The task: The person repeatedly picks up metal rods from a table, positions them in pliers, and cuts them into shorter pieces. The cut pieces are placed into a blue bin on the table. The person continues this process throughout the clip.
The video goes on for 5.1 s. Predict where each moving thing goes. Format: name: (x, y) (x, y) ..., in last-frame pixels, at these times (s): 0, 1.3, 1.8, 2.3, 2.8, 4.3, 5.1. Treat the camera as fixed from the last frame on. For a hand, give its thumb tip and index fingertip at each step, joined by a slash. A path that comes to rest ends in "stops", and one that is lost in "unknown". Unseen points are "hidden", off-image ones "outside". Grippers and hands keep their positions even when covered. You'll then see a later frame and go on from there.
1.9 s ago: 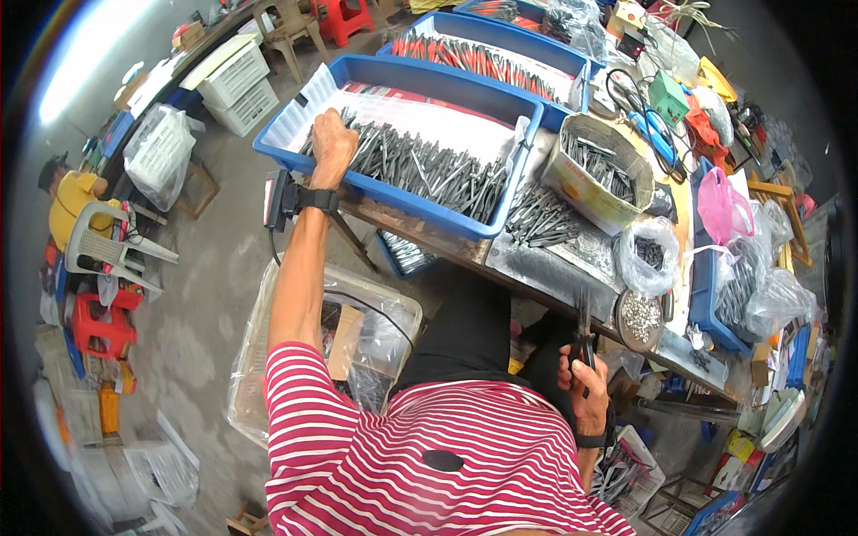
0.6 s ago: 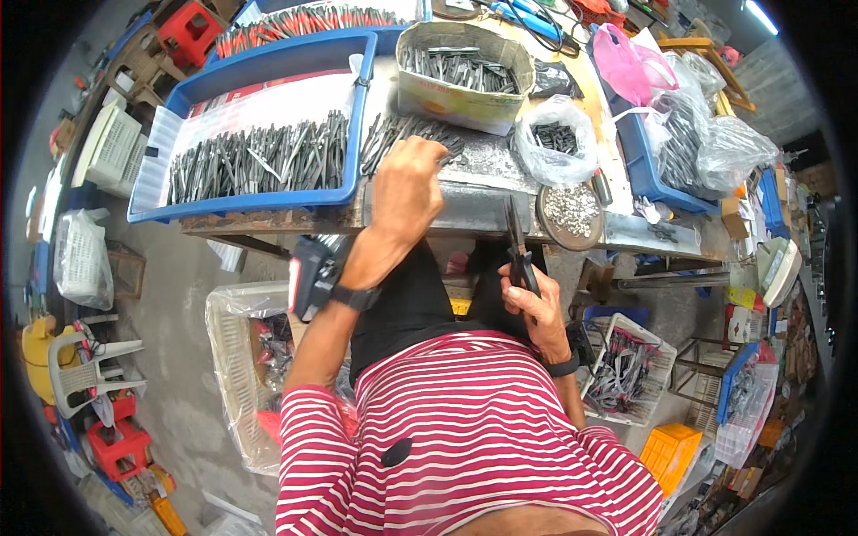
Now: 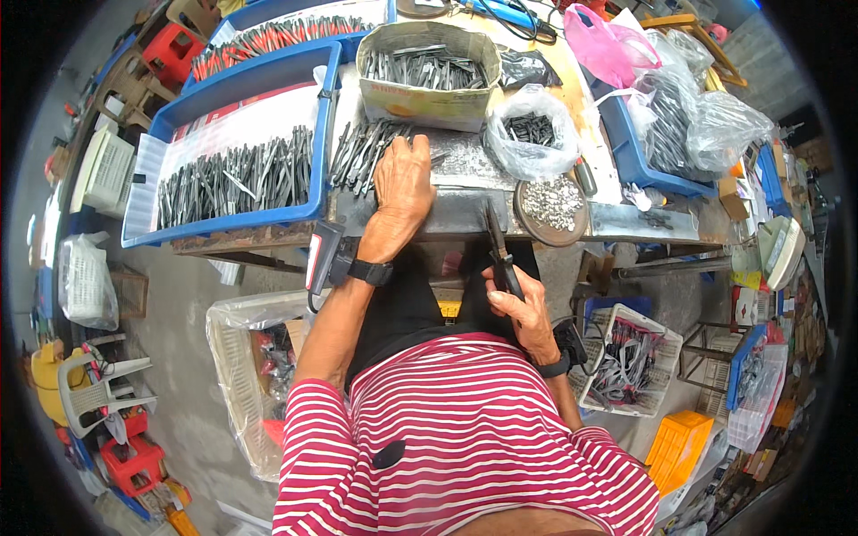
black-handled long-nose pliers: (501, 257) (490, 239) (488, 248) (486, 255) (498, 260) (496, 240) (490, 239)
small bunch of thin metal rods: hidden (442, 194) (442, 216) (452, 227) (452, 206) (420, 148) (436, 204)
left hand: (413, 166)/(420, 149) (440, 191)/(444, 178) (430, 199)/(441, 195) (448, 202)/(448, 202) (461, 212)/(468, 200) (424, 159)/(428, 147) (441, 181)/(448, 181)
right hand: (493, 294)/(488, 276) (476, 273)/(496, 236) (481, 270)/(501, 234) (476, 287)/(489, 256) (506, 303)/(485, 285) (488, 282)/(483, 264) (481, 269)/(505, 233)

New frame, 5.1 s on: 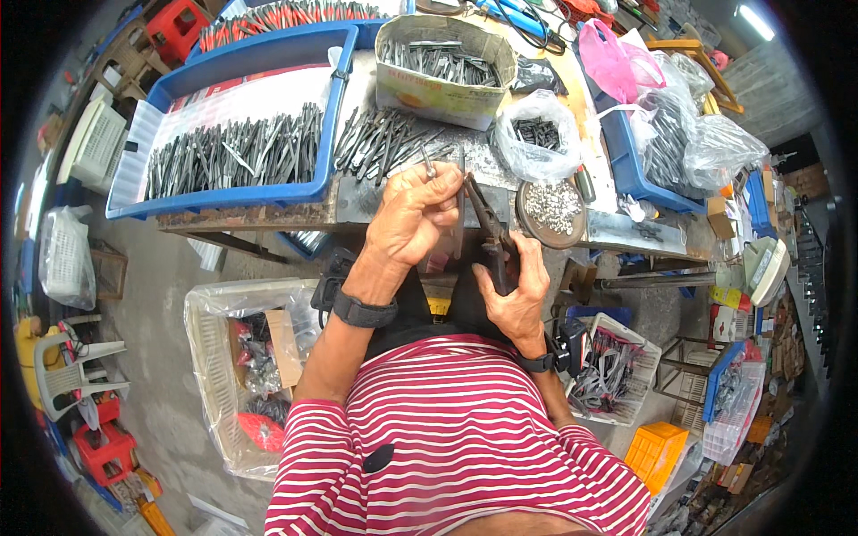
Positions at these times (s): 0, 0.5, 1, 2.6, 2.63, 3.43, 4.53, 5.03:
black-handled long-nose pliers: (492, 236) (490, 239) (496, 256) (498, 242) (497, 242) (495, 248) (483, 257) (489, 268)
small bunch of thin metal rods: (445, 196) (446, 205) (459, 202) (410, 124) (412, 125) (433, 207) (443, 207) (449, 214)
left hand: (453, 172)/(459, 174) (456, 180)/(456, 179) (470, 205)/(478, 192) (417, 133)/(412, 124) (419, 136)/(414, 126) (444, 195)/(448, 190) (450, 201)/(446, 196) (448, 224)/(463, 201)
right hand: (480, 265)/(508, 231) (477, 273)/(498, 241) (502, 298)/(480, 278) (487, 283)/(483, 262) (485, 283)/(482, 262) (476, 280)/(499, 246) (471, 297)/(472, 274) (498, 307)/(470, 289)

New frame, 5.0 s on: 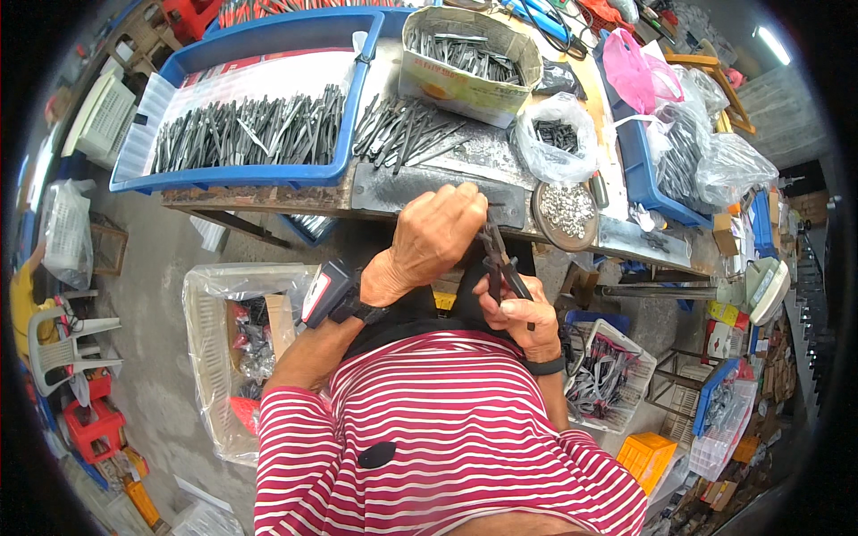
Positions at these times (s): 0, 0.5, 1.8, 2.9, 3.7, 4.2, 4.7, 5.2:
black-handled long-nose pliers: (501, 265) (504, 247) (500, 246) (494, 250) (490, 257) (499, 276) (503, 269) (492, 267)
small bunch of thin metal rods: (466, 208) (455, 122) (451, 122) (444, 204) (446, 210) (450, 223) (343, 166) (211, 97)
left hand: (465, 218)/(483, 196) (447, 137)/(444, 123) (449, 131)/(448, 112) (453, 195)/(463, 192) (458, 205)/(453, 203) (470, 238)/(471, 224) (363, 163)/(366, 160) (221, 89)/(228, 83)
right hand: (508, 305)/(480, 285) (501, 288)/(481, 266) (487, 286)/(484, 263) (479, 282)/(505, 245) (476, 288)/(496, 255) (501, 317)/(485, 297) (509, 301)/(486, 283) (497, 297)/(481, 285)

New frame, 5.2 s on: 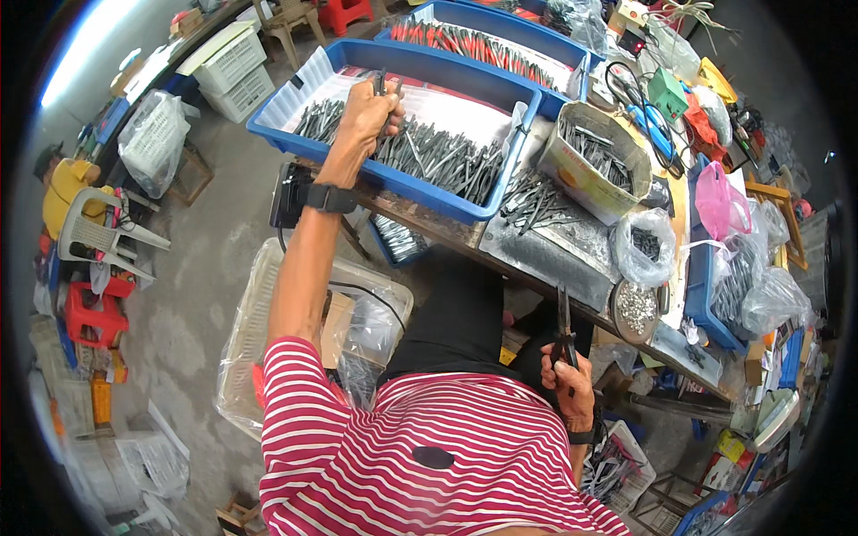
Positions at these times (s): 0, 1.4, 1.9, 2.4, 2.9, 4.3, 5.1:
small bunch of thin metal rods: (383, 99) (431, 123) (419, 136) hidden hidden hidden hidden
loose pile of dark metal rods: (536, 204) (536, 204) (536, 204) (536, 204) (536, 204) (559, 214) (572, 226)
left hand: (396, 97)/(402, 95) (436, 132)/(437, 120) (421, 134)/(418, 116) (420, 135)/(423, 128) (525, 184)/(535, 176) (554, 233)/(555, 198) (557, 228)/(556, 221)

